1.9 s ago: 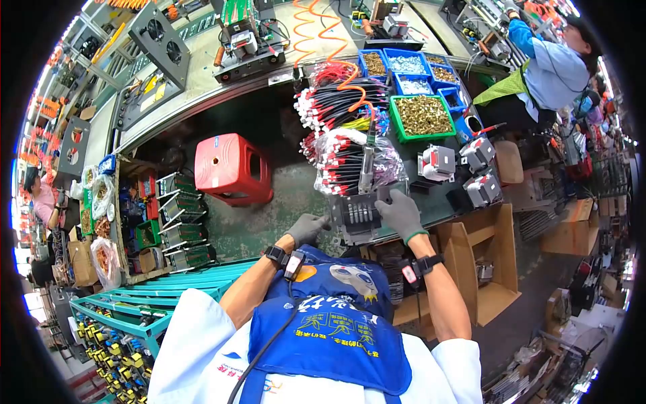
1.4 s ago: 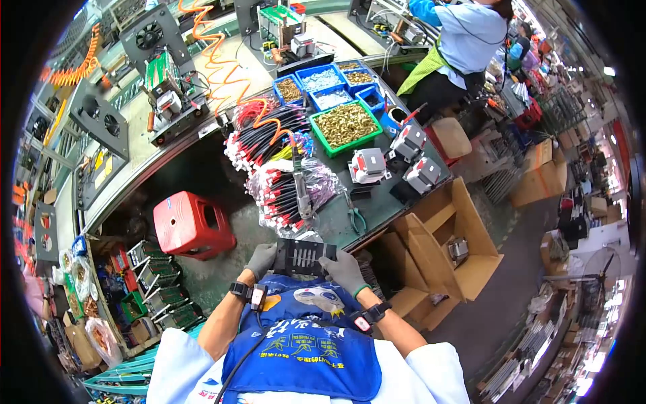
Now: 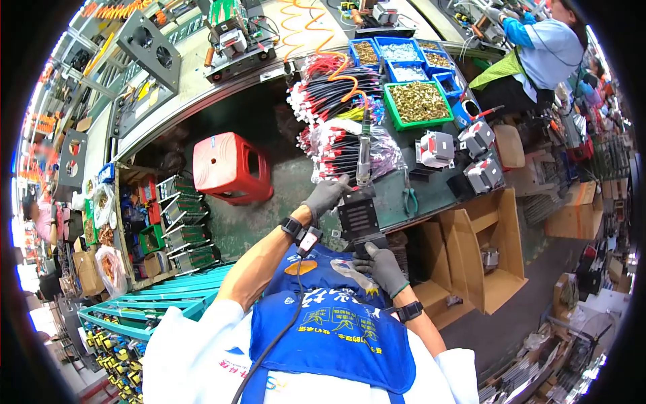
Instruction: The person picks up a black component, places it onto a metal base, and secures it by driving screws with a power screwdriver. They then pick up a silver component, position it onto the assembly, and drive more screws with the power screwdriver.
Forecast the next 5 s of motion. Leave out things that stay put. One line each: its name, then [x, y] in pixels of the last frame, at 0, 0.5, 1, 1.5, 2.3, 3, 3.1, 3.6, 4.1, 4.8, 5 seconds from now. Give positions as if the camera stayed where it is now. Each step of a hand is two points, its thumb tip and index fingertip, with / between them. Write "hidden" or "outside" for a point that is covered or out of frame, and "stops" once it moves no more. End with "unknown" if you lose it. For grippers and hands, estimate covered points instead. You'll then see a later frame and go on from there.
left hand: [347, 180]/[349, 195] [340, 220]/[338, 223] [341, 225]/[340, 227] [342, 226]/[341, 224] [342, 227]/[340, 227] [340, 227]/[338, 228] [340, 226]/[337, 229] [341, 228]/[340, 230] [340, 224]/[339, 226] [337, 204]/[333, 218] [331, 207]/[330, 216]
right hand: [370, 244]/[360, 248] [384, 231]/[380, 228] [377, 234]/[377, 222] [378, 235]/[376, 222] [379, 236]/[379, 224] [374, 233]/[372, 223] [374, 232]/[372, 222] [375, 228]/[378, 216] [366, 203]/[366, 189] [361, 239]/[355, 246] [368, 243]/[367, 250]

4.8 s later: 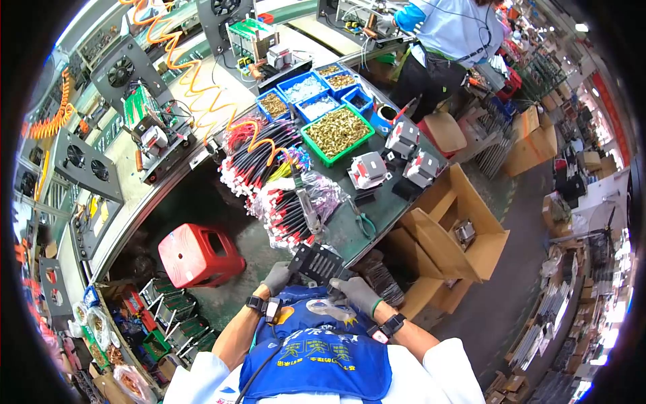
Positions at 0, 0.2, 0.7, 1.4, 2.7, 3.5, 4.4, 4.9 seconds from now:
left hand: [300, 261]/[302, 273] [297, 265]/[299, 273] [306, 265]/[305, 275] [315, 274]/[315, 279] [311, 277]/[314, 279] [315, 274]/[317, 271] [314, 275]/[315, 280] [314, 275]/[316, 278]
right hand: [333, 282]/[332, 290] [342, 282]/[345, 287] [340, 280]/[339, 271] [346, 285]/[343, 286] [341, 286]/[340, 289] [347, 282]/[344, 285] stops

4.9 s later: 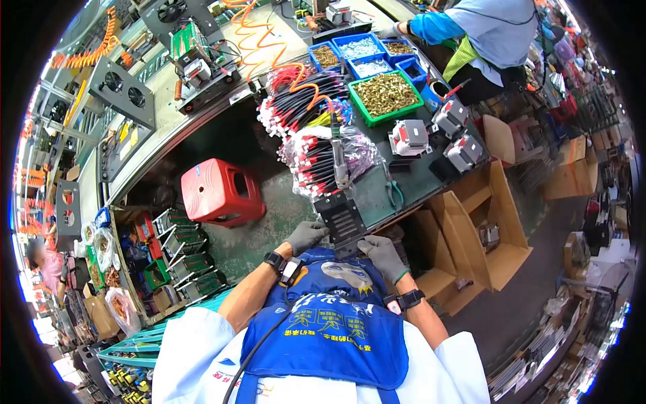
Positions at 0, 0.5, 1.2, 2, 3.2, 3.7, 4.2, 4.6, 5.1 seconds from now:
left hand: [329, 230]/[331, 233] [328, 227]/[330, 232] [323, 225]/[324, 233] [301, 195]/[309, 206] [325, 204]/[319, 216] stops
right hand: [360, 243]/[358, 248] [359, 244]/[356, 247] [361, 244]/[358, 246] [378, 236]/[374, 237] [373, 242]/[370, 243] [370, 242]/[366, 244] stops

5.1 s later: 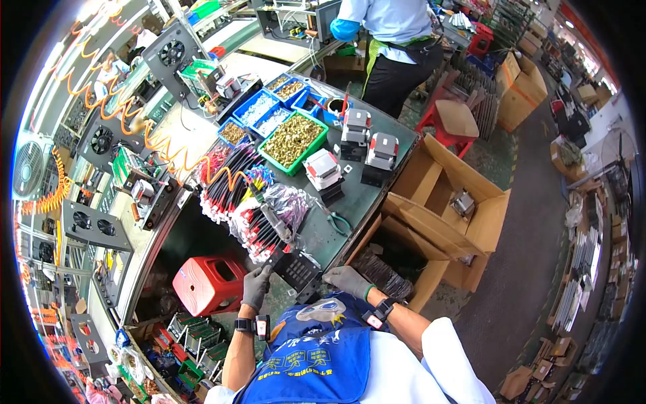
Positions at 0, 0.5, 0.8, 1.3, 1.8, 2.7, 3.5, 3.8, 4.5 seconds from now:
left hand: [268, 266]/[269, 276] [268, 266]/[269, 278] [268, 267]/[272, 274] [267, 267]/[271, 274] [260, 264]/[269, 273] [231, 284]/[238, 281] [240, 286]/[247, 283] [241, 288]/[248, 286] [250, 289]/[257, 287]
right hand: [325, 279]/[325, 282] [325, 279]/[325, 283] [325, 279]/[325, 281] [318, 278]/[315, 281] [315, 267]/[318, 272] [346, 166]/[341, 173] [339, 174]/[335, 176] [335, 170]/[334, 175] [338, 178]/[341, 170]

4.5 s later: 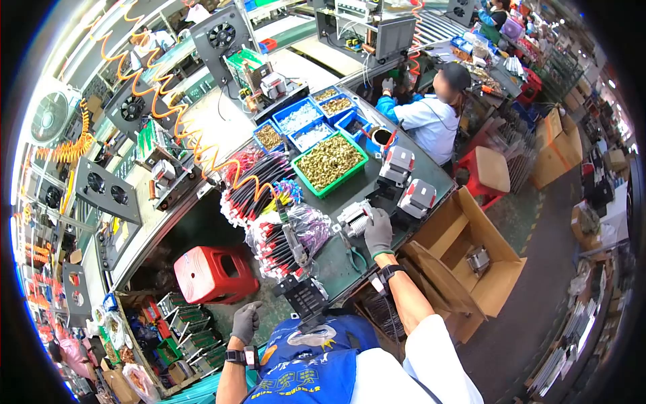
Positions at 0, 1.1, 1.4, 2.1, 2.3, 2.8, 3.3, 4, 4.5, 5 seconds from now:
left hand: [254, 305]/[261, 304] [248, 316]/[255, 314] [246, 314]/[254, 313] [245, 317]/[252, 314] [246, 317]/[252, 313] [247, 316]/[254, 313] [249, 307]/[254, 307] [220, 275]/[226, 276] [222, 265]/[227, 266] [223, 261]/[228, 262]

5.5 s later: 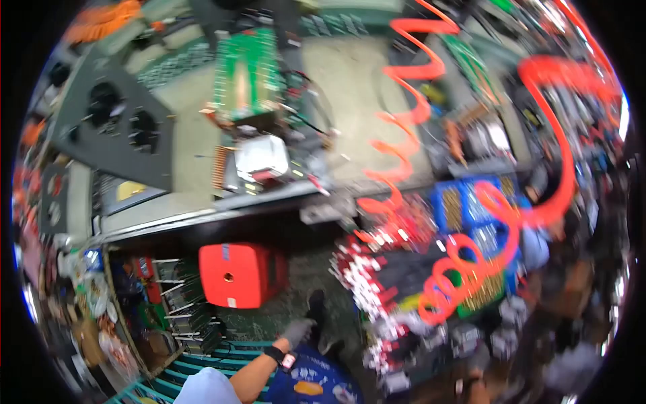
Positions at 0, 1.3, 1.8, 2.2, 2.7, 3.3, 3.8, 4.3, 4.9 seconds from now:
pneumatic screwdriver: hidden [419, 345] [468, 381] outside outside outside outside outside [453, 401]
left hand: [312, 322]/[315, 326] outside/[368, 401] outside outside outside outside outside [421, 401]/[424, 400] [425, 397]/[430, 394]
right hand: [476, 345]/[476, 343] [417, 364]/[431, 351] [468, 400]/[472, 390] outside outside outside outside outside outside

